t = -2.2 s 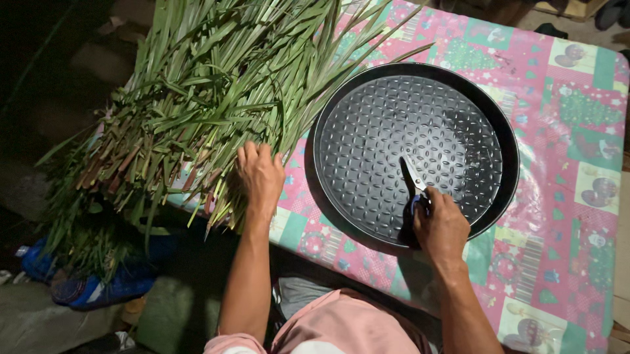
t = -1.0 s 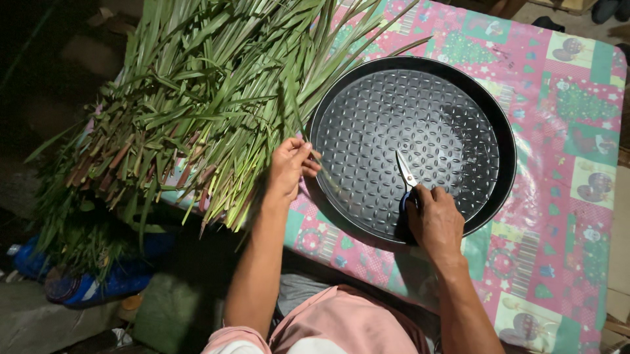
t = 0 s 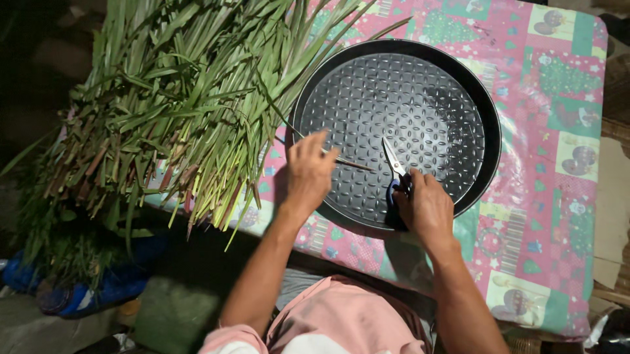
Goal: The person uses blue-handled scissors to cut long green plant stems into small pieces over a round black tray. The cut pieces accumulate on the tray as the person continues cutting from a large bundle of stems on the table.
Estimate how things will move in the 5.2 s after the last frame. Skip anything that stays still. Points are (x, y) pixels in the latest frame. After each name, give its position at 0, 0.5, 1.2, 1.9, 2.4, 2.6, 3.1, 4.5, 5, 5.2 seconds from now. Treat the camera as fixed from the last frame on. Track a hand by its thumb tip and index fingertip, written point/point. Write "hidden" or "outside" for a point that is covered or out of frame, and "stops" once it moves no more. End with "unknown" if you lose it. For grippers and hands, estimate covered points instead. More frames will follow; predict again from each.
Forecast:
blue-handled scissors: (398, 171) (404, 189) (404, 191) (406, 193) (402, 199) (402, 200) (402, 206) (400, 211) (406, 217) (411, 220)
green stem with a brown base: (313, 146) (328, 148) (336, 161) (335, 163) (336, 165) (337, 165) (338, 167) (337, 171) (346, 152) (374, 153)
left hand: (329, 161)/(334, 149) (357, 149)/(354, 148) (362, 161)/(361, 162) (363, 162)/(360, 164) (367, 165)/(363, 167) (368, 167)/(364, 169) (369, 166)/(365, 168) (367, 173)/(372, 167) (375, 154)/(385, 146) (401, 165)/(418, 146)
right hand: (397, 195)/(411, 170) (401, 205)/(396, 186) (400, 210)/(394, 189) (400, 208)/(399, 193) (396, 214)/(394, 199) (396, 218)/(395, 200) (395, 221)/(391, 209) (391, 226)/(391, 212) (395, 233)/(396, 218) (399, 234)/(400, 216)

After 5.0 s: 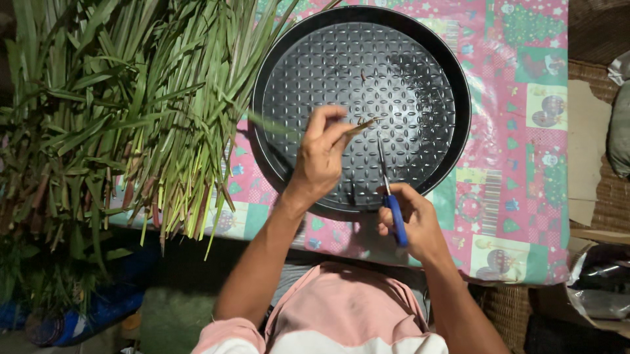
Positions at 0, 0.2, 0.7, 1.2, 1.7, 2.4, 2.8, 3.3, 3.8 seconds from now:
blue-handled scissors: (389, 193) (395, 195) (391, 201) (386, 197) (384, 194) (383, 153) (385, 153) (382, 140) (384, 133)
green stem with a brown base: (315, 136) (344, 139) (306, 142) (308, 161) (303, 171) (314, 143) (314, 135) (335, 118) (342, 115)
left hand: (347, 133)/(356, 123) (376, 148)/(392, 125) (317, 148)/(331, 135) (336, 157)/(340, 150) (334, 154)/(338, 147) (350, 120)/(348, 121) (346, 114)/(350, 109) (349, 112)/(353, 106) (347, 112)/(348, 111)
right hand: (380, 211)/(379, 194) (384, 212)/(383, 192) (382, 228)/(384, 196) (380, 221)/(375, 193) (378, 212)/(376, 198) (375, 168)/(375, 158) (376, 165)/(374, 161) (372, 151)/(371, 148) (378, 149)/(378, 140)

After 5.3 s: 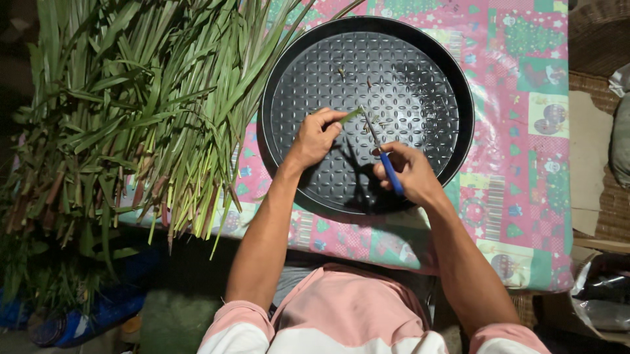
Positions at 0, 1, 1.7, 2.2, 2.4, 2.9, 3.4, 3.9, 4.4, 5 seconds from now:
blue-handled scissors: (380, 151) (376, 157) (374, 159) (376, 161) (375, 160) (377, 158) (376, 160) (379, 160) (377, 161) (374, 165)
green stem with a brown base: (337, 123) (339, 122) (344, 129) (341, 129) (345, 133) (344, 134) (348, 133) (349, 133) (349, 133) (341, 135)
left hand: (340, 125)/(347, 117) (341, 122)/(344, 116) (348, 131)/(352, 124) (335, 129)/(340, 126) (347, 134)/(346, 129) (341, 133)/(348, 127) (349, 133)/(345, 115) (349, 130)/(345, 121) (350, 131)/(345, 117) (341, 137)/(340, 125)
right hand: (378, 168)/(375, 154) (371, 173)/(371, 161) (365, 175)/(371, 162) (369, 178)/(373, 165) (368, 177)/(371, 165) (370, 177)/(374, 162) (368, 177)/(372, 165) (371, 177)/(377, 160) (370, 178)/(373, 165) (365, 182)/(371, 170)

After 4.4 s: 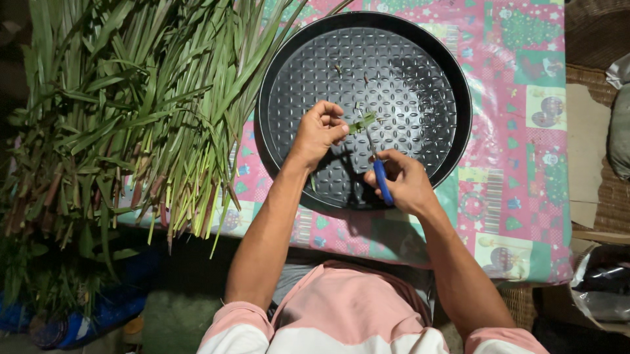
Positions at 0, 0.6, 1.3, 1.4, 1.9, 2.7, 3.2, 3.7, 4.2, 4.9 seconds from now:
left hand: (348, 128)/(342, 114) (338, 134)/(338, 122) (336, 132)/(336, 127) (333, 131)/(335, 126) (340, 127)/(336, 116) (339, 126)/(334, 116) (346, 130)/(341, 118) (343, 126)/(337, 116) (350, 126)/(344, 126) (346, 131)/(346, 125)

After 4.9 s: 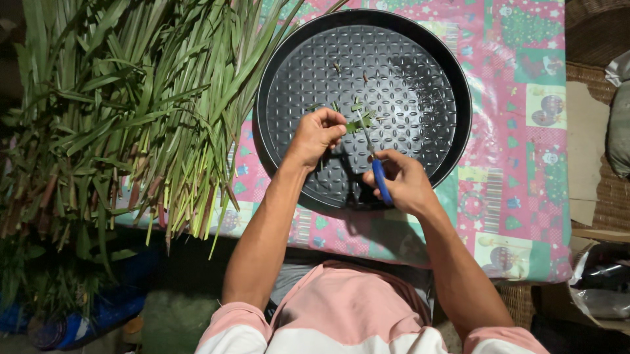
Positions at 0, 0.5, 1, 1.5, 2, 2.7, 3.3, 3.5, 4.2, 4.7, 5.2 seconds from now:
left hand: (345, 130)/(344, 124) (342, 124)/(337, 116) (342, 129)/(336, 123) (340, 126)/(335, 112) (345, 131)/(341, 117) (351, 128)/(343, 121) (337, 127)/(341, 115) (337, 123)/(338, 107) (346, 131)/(338, 95) (350, 130)/(344, 100) (332, 111)/(329, 92)
right hand: (368, 175)/(371, 160) (365, 179)/(368, 165) (366, 179)/(371, 161) (364, 180)/(369, 168) (362, 182)/(367, 165) (364, 180)/(369, 169) (364, 180)/(370, 166) (365, 181)/(369, 169) (367, 186)/(371, 171) stops

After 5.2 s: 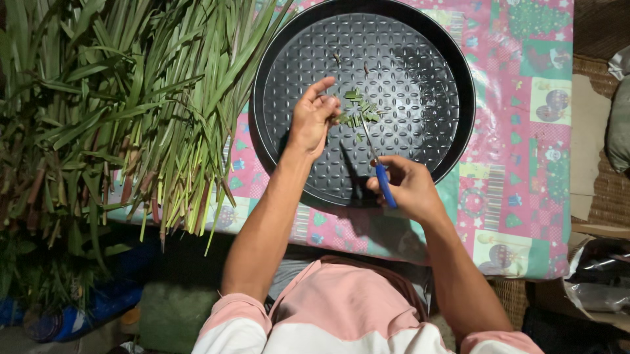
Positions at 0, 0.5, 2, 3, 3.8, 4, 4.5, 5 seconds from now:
blue-handled scissors: (377, 162) (377, 163) (376, 164) (385, 152) (375, 161) (375, 161) (394, 141) (408, 133)
long green stem with two leaves: hidden hidden (230, 95) (252, 118) (251, 116) (245, 113) (263, 134) (280, 131)
thin curved green stem: hidden hidden hidden (327, 186) (345, 182) (345, 182) (339, 185) (329, 141)
left hand: (335, 101)/(332, 81) (334, 128)/(330, 123) (264, 124)/(256, 114) (328, 154)/(331, 139) (311, 168)/(313, 165) (298, 158)/(297, 157) (351, 163)/(348, 164) (366, 159)/(376, 142)
right hand: (370, 183)/(373, 166) (370, 185)/(373, 169) (373, 180)/(371, 166) (371, 165)/(374, 154) (361, 177)/(370, 159) (363, 178)/(372, 159) (371, 153)/(387, 132) (384, 150)/(394, 129)

